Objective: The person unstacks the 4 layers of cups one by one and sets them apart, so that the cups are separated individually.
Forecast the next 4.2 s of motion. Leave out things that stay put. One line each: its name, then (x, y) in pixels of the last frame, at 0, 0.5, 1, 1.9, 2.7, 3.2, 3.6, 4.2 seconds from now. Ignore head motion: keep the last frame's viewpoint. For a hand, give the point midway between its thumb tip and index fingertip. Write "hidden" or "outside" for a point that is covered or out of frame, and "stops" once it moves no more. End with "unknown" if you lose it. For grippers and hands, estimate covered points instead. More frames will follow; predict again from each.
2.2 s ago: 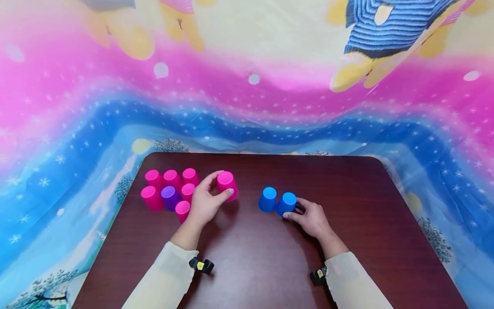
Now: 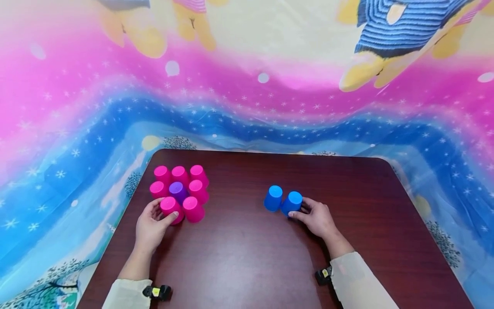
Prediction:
blue plastic cup: (274, 197) (274, 197) (274, 197) (274, 197) (274, 197) (274, 197) (274, 197) (263, 192)
left hand: (171, 205) (173, 207) (173, 199) (218, 184) (264, 192) (275, 194) (277, 195) (265, 190)

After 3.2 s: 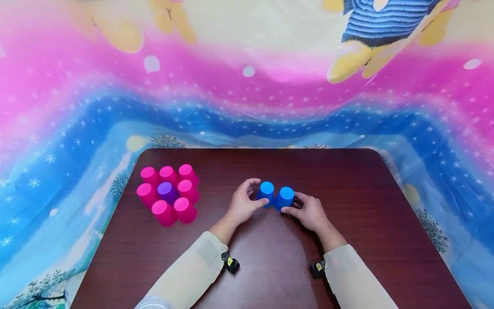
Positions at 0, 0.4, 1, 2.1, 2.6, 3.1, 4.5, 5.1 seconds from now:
blue plastic cup: (266, 193) (266, 193) (254, 189) (173, 187) (142, 195) (133, 205) (144, 212) hidden
blue plastic cup: (284, 198) (284, 199) (284, 199) (283, 199) (284, 198) (283, 199) (256, 206) hidden
left hand: (266, 190) (269, 191) (256, 187) (172, 183) (140, 192) (130, 201) (142, 209) unknown
right hand: (289, 201) (288, 201) (289, 202) (289, 202) (289, 201) (288, 201) (259, 207) unknown

